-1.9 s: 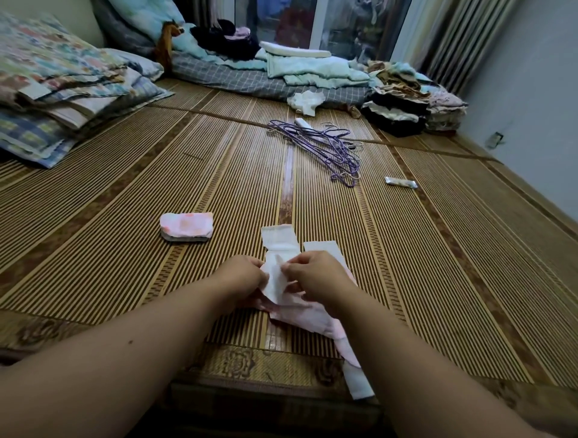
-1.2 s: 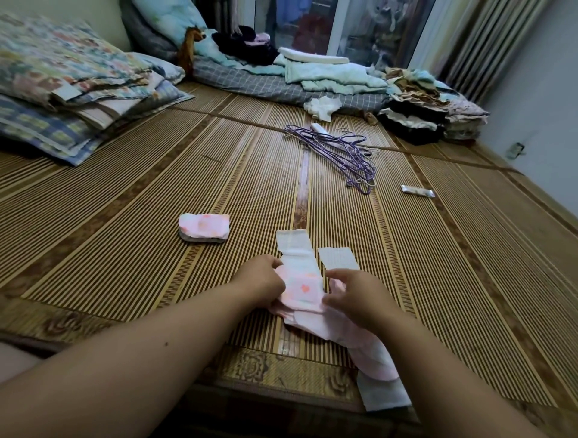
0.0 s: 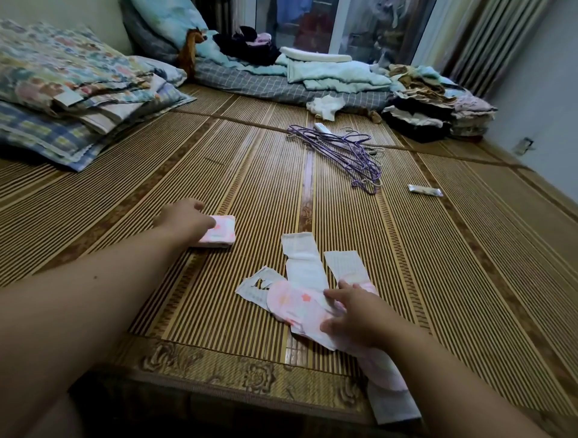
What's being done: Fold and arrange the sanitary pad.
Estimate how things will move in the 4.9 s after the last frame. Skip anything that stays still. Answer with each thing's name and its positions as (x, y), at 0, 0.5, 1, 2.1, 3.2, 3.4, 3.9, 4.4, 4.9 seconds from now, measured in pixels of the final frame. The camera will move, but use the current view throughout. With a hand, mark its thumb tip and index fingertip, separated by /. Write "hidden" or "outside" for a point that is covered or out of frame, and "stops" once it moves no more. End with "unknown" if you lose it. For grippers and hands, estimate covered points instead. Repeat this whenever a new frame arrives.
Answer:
pink and white pad: (304, 266) (304, 266) (304, 266) (304, 266) (328, 254) (329, 240) (351, 220) (318, 278) (292, 290)
pink and white pad with torn ends: (307, 312) (323, 320) (332, 323) (323, 323) (290, 264) stops
left hand: (209, 220)/(200, 205) (322, 334)/(322, 322) (313, 331)/(318, 300) (312, 319)/(317, 317) (343, 188)/(354, 193) (343, 176)/(353, 178) (312, 265)/(313, 266) (253, 259)/(261, 264) (237, 306)/(245, 306)
right hand: (318, 323)/(319, 289) (321, 349)/(324, 332) (350, 288)/(351, 294) (334, 319)/(328, 317) (362, 201)/(343, 217) (348, 206)/(345, 199) (395, 159)/(390, 157) (396, 282)/(398, 282) (334, 284)/(348, 267)

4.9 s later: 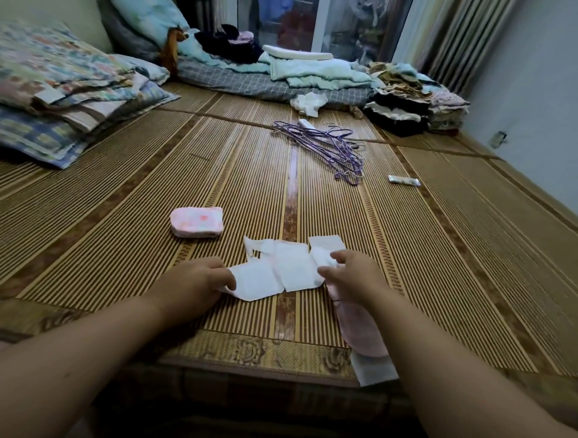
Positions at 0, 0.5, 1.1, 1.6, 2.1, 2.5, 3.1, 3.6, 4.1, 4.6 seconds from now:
pink and white pad: (278, 274) (274, 273) (269, 283) (270, 286) (264, 270) (263, 277) (259, 276) (267, 279) stops
left hand: (227, 290)/(234, 289) (192, 280)/(197, 283) (180, 265)/(193, 273) (192, 272)/(197, 269) (177, 266)/(191, 247) (188, 262)/(199, 242) (196, 261)/(207, 238) (244, 275)/(268, 261) (235, 272)/(213, 266) (230, 278)/(219, 275)
right hand: (318, 267)/(331, 252) (321, 253)/(330, 260) (333, 262)/(330, 259) (326, 278)/(322, 270) (333, 265)/(331, 261) (311, 258)/(314, 248) (275, 253)/(274, 255) (314, 262)/(310, 258) (305, 276)/(316, 271) (300, 289)/(307, 283)

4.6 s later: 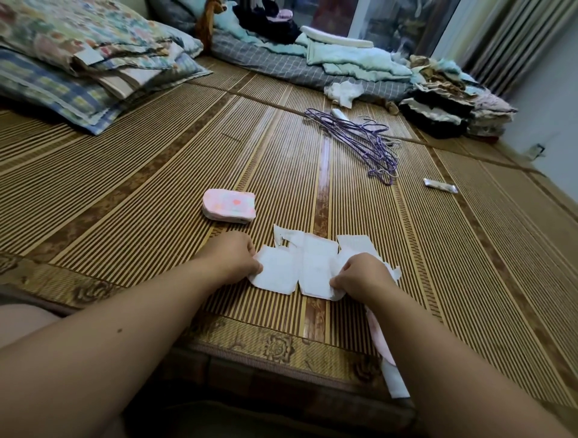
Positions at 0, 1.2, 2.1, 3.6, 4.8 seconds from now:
pink and white pad: (299, 273) (284, 244) (247, 196) (231, 201) (231, 201)
pink and white pad with torn ends: (312, 241) (312, 241) (312, 241) (324, 272) (317, 273)
left hand: (261, 267)/(251, 263) (273, 235)/(283, 227) (251, 198)/(252, 181) (268, 265)/(253, 248) (261, 245)/(266, 226)
right hand: (331, 288)/(338, 282) (285, 254)/(306, 229) (298, 198)/(299, 192) (385, 277)/(390, 285) (342, 255)/(334, 255)

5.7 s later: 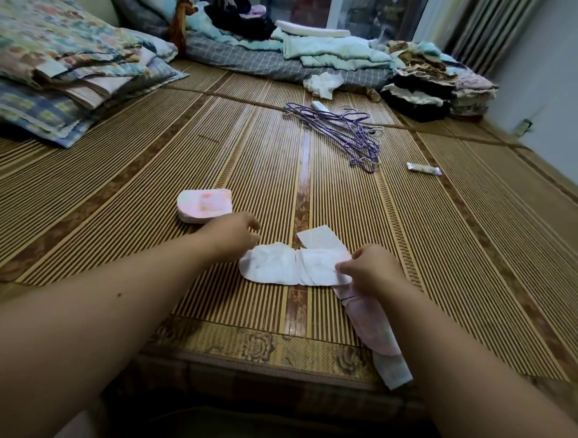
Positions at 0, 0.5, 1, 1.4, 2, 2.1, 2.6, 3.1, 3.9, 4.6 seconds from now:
pink and white pad with torn ends: (298, 266) (297, 265) (269, 264) (278, 260) (203, 197) (205, 200) (200, 199) stops
pink and white pad: (358, 305) (358, 305) (358, 305) (358, 305) (358, 305) (358, 305) (358, 305) (363, 294) (327, 251) (302, 294)
left hand: (258, 236)/(258, 230) (254, 260)/(248, 259) (248, 238)/(254, 242) (267, 250)/(274, 240) (187, 196)/(184, 186) (187, 200)/(185, 188) (269, 213)/(270, 195) (319, 244)/(306, 230) (261, 218)/(273, 211) (218, 254)/(214, 245)
right hand: (337, 266)/(350, 267) (339, 260)/(342, 261) (271, 252)/(269, 234) (282, 253)/(302, 221) (215, 197)/(228, 183) (217, 198)/(229, 186) (322, 226)/(326, 213) (357, 323)/(384, 312) (359, 260)/(358, 263) (385, 280)/(392, 289)

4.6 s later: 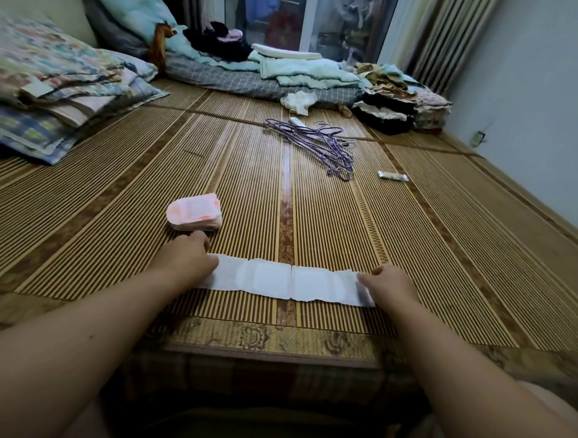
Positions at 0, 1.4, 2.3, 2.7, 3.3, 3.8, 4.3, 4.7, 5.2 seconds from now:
pink and white pad: (292, 282) (290, 280) (283, 278) (280, 274) (252, 280) (221, 204) (193, 203) (195, 206) hidden
left hand: (211, 257)/(206, 250) (289, 255)/(287, 238) (252, 269)/(246, 251) (249, 269)/(245, 265) (250, 258)/(250, 269) (207, 209)/(220, 202) (169, 209)/(173, 202) (174, 192)/(169, 200) (189, 216)/(185, 218)
right hand: (364, 273)/(370, 281) (310, 259)/(303, 262) (308, 281)/(321, 286) (322, 259)/(321, 263) (257, 268)/(244, 266) (235, 217)/(244, 204) (210, 200)/(214, 196) (213, 186)/(230, 179) (190, 215)/(208, 219)

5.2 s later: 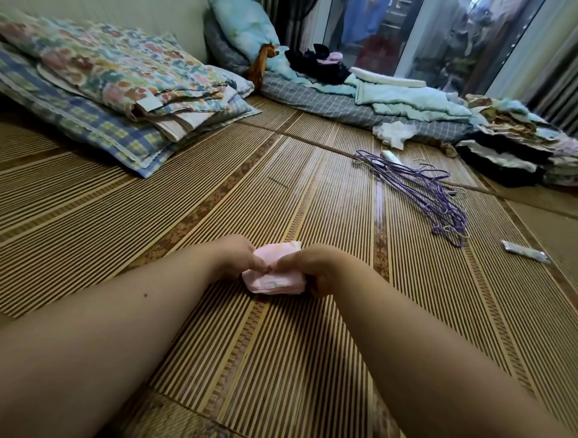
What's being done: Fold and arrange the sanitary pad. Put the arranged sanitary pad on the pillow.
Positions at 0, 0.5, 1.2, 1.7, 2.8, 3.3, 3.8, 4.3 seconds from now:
stack of folded pink pads: (275, 270) (313, 278) (401, 397) (369, 283) hidden hidden outside outside
left hand: (267, 270)/(261, 267) (305, 310)/(310, 247) (397, 425)/(377, 338) (368, 288)/(351, 266) unknown
right hand: (269, 271)/(286, 272) (305, 313)/(320, 266) (403, 435)/(400, 384) (377, 280)/(375, 278) unknown

